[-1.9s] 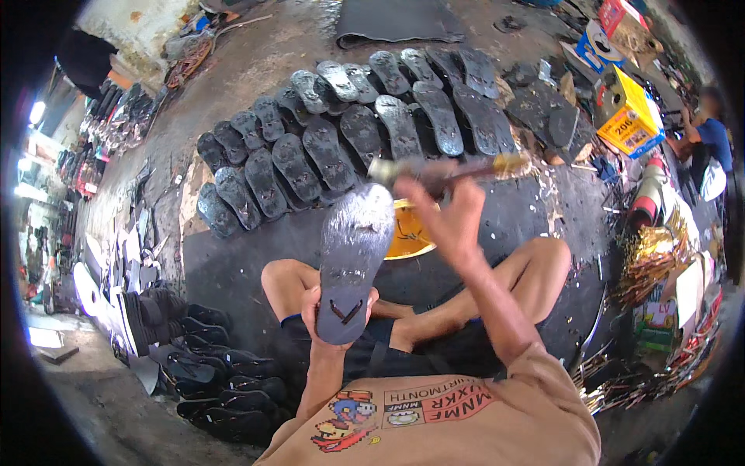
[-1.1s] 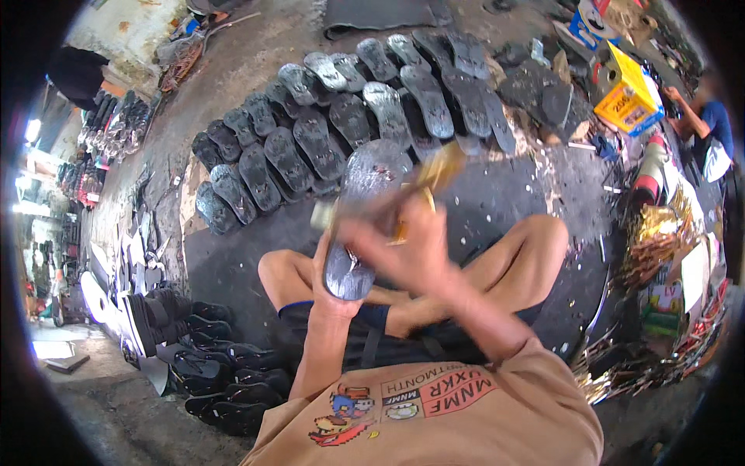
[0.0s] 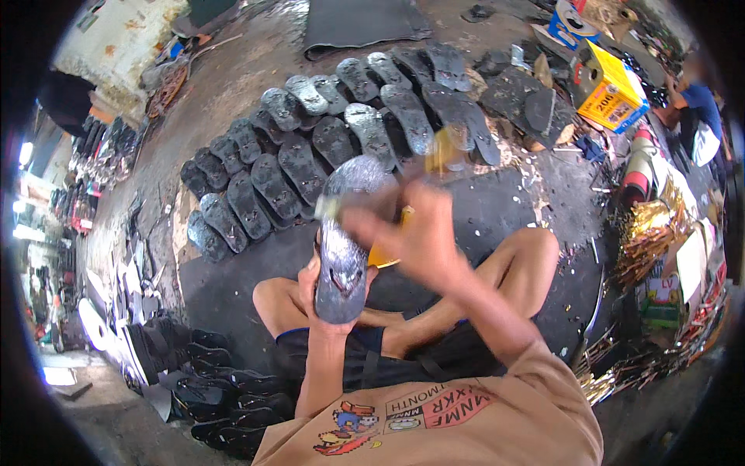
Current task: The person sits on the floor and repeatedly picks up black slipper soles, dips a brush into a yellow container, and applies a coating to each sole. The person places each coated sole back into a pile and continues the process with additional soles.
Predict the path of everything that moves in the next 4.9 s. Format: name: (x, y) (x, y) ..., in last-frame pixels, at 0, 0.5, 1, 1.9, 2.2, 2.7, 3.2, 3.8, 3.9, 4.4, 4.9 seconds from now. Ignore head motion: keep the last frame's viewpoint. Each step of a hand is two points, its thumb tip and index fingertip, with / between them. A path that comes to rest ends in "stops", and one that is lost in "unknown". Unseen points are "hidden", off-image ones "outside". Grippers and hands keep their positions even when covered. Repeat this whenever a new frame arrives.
wooden-handled brush: (390, 192) (505, 144) (496, 180) (401, 235) (468, 197) (457, 192) (340, 247) (385, 202) (427, 152) (387, 294) (408, 240)
black slipper sole: (349, 239) (298, 185) (338, 80) stops
black slipper sole: hidden hidden hidden (266, 386) (221, 364) (286, 320) (346, 278) (339, 279) (349, 280) (331, 234) (337, 228)
left hand: (305, 262)/(330, 240) (262, 213)/(285, 194) (329, 85)/(330, 83) (258, 377)/(253, 386) (229, 367)/(220, 370) (301, 353)/(295, 330) (312, 301)/(341, 280) (307, 307)/(334, 287) (309, 302)/(336, 281) (304, 249)/(317, 226) (304, 245)/(321, 222)
right hand: (361, 220)/(374, 207) (466, 141)/(477, 139) (468, 176)/(481, 173) (400, 240)/(405, 230) (461, 195)/(466, 195) (476, 169)/(459, 170) (327, 267)/(332, 244) (356, 234)/(366, 211) (389, 175)/(401, 159) (346, 306)/(351, 290) (365, 264)/(370, 243)

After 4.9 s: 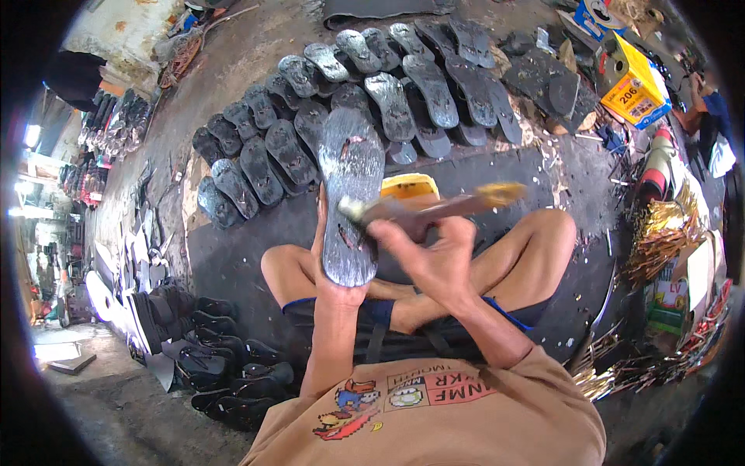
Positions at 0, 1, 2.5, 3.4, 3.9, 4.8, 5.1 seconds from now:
wooden-handled brush: (425, 210) (501, 112) (413, 205) (476, 175) (365, 170) (369, 332) (375, 315)
black slipper sole: (350, 196) (357, 173) (395, 37) stops
black slipper sole: hidden hidden (275, 380) (282, 281) (357, 262) (341, 207) (337, 198)
left hand: (316, 212)/(335, 189) (328, 205)/(335, 175) (256, 370)/(260, 382) (294, 310)/(288, 291) (327, 279)/(358, 267) (330, 234)/(343, 209) (311, 213)/(321, 190)
right hand: (379, 233)/(385, 211) (467, 108)/(482, 108) (417, 209)/(420, 195) (497, 148)/(481, 149) (344, 197)/(356, 180) (355, 326)/(356, 317) (348, 290)/(349, 273)

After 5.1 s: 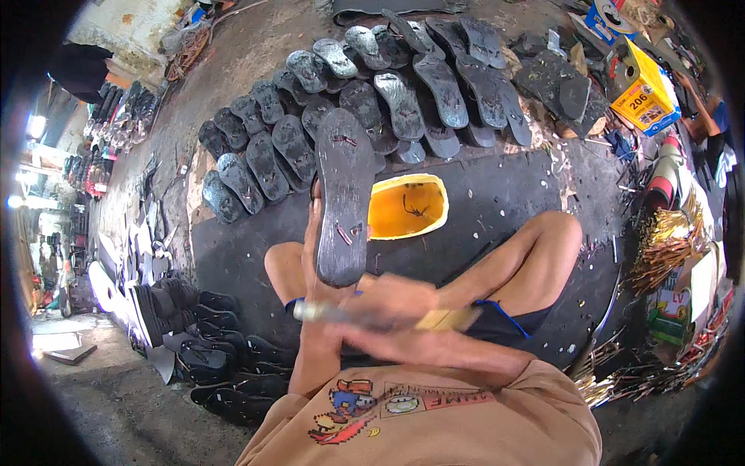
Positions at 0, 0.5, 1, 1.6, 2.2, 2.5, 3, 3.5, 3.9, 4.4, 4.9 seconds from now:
wooden-handled brush: (378, 317) (421, 232) (438, 213) (527, 133) (542, 144) (539, 140) (425, 198) (469, 212) (472, 207) (437, 130) (446, 170)
black slipper sole: (343, 198) (340, 188) (340, 196) (385, 48) (459, 34) stops
black slipper sole: hidden hidden hidden hidden hidden hidden (274, 352) (304, 288) (309, 282) (311, 275) (355, 227)
left hand: (316, 212)/(327, 189) (314, 228)/(338, 201) (301, 220)/(336, 197) (367, 88)/(365, 70) (433, 43)/(430, 42) (237, 249)/(216, 245) (260, 351)/(258, 355) (308, 302)/(284, 298) (317, 316)/(310, 293) (322, 305)/(315, 286) (330, 242)/(356, 225)
right hand: (352, 292)/(354, 275) (386, 237)/(398, 224) (391, 226)/(404, 205) (489, 128)/(505, 135) (522, 136)/(522, 141) (529, 132)/(525, 141) (431, 203)/(436, 195) (471, 201)/(479, 201) (466, 189)/(468, 194) (447, 112)/(447, 116) (461, 155)/(449, 154)

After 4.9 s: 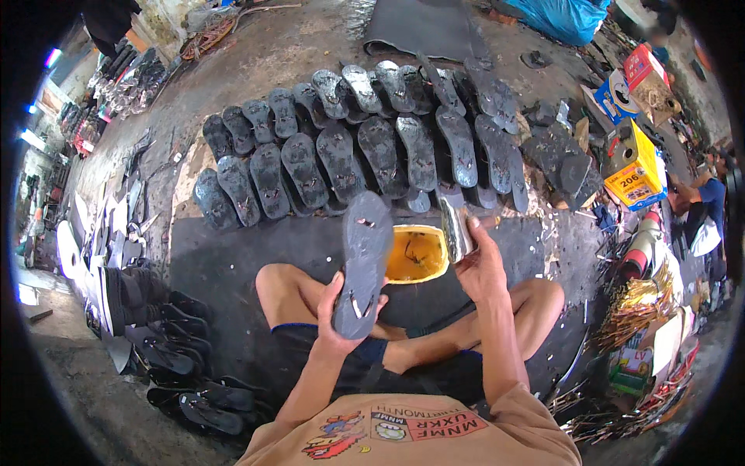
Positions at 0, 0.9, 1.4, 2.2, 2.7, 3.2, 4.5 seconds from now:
wooden-handled brush: (456, 227) (450, 219) (449, 248) (478, 224) (476, 197) (494, 213) (485, 231)
black slipper sole: (362, 266) (376, 303) (378, 255) (379, 239) (393, 279) (285, 92) (290, 104)
left hand: (335, 276)/(363, 263) (315, 303)/(368, 299) (346, 259)/(358, 235) (335, 252)/(358, 233) (372, 277)/(392, 256) (271, 100)/(270, 97) (221, 377)/(187, 377)
right hand: (474, 217)/(461, 212) (416, 234)/(436, 212) (385, 290)/(395, 275) (418, 248)/(427, 239) (433, 213)/(445, 197) (466, 210)/(474, 210) (473, 231)/(475, 228)

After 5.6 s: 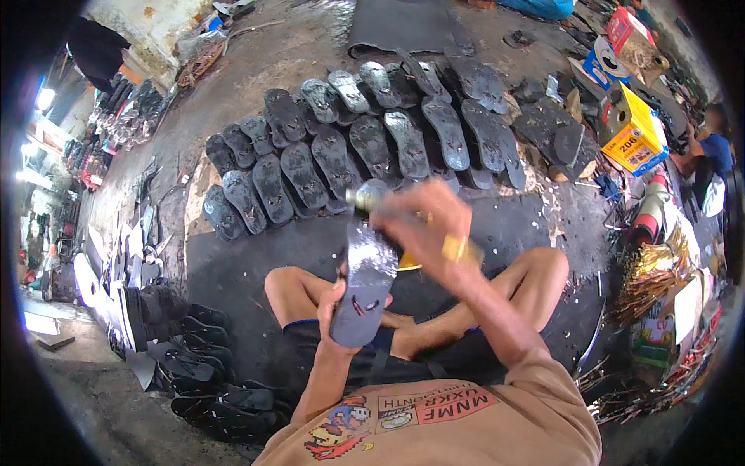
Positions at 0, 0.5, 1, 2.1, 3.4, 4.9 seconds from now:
wooden-handled brush: (402, 219) (458, 166) (462, 198) (433, 253) (488, 188) (474, 245)
black slipper sole: (365, 266) (369, 271) (368, 246) (359, 210) (215, 123) (256, 129)
left hand: (329, 280)/(361, 268) (324, 288)/(360, 269) (330, 263)/(346, 235) (327, 230)/(337, 201) (206, 141)/(214, 129) (247, 399)/(209, 393)
right hand: (380, 223)/(388, 209) (409, 191)/(427, 177) (402, 226)/(415, 209) (385, 287)/(392, 265) (452, 196)/(466, 189) (473, 238)/(476, 239)

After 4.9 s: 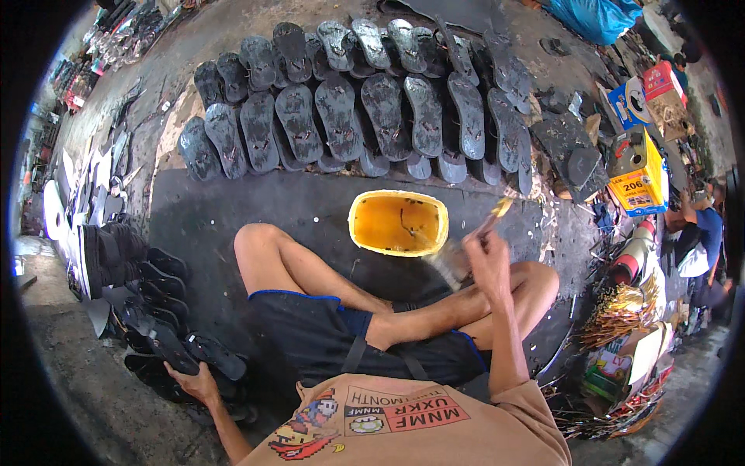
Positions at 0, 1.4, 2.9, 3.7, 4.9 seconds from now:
wooden-handled brush: (471, 241) (486, 189) (465, 228) (489, 199) (490, 216)
black slipper sole: (166, 343) (373, 271) (410, 215) (216, 65) (231, 70)
left hand: (202, 361)/(164, 353) (295, 291)/(341, 272) (326, 213)/(355, 186) (200, 80)/(202, 78) (189, 310)/(189, 305)
right hand: (472, 234)/(474, 235) (422, 194)/(446, 178) (409, 241)/(416, 230) (454, 196)/(467, 194) (494, 209)/(494, 211)

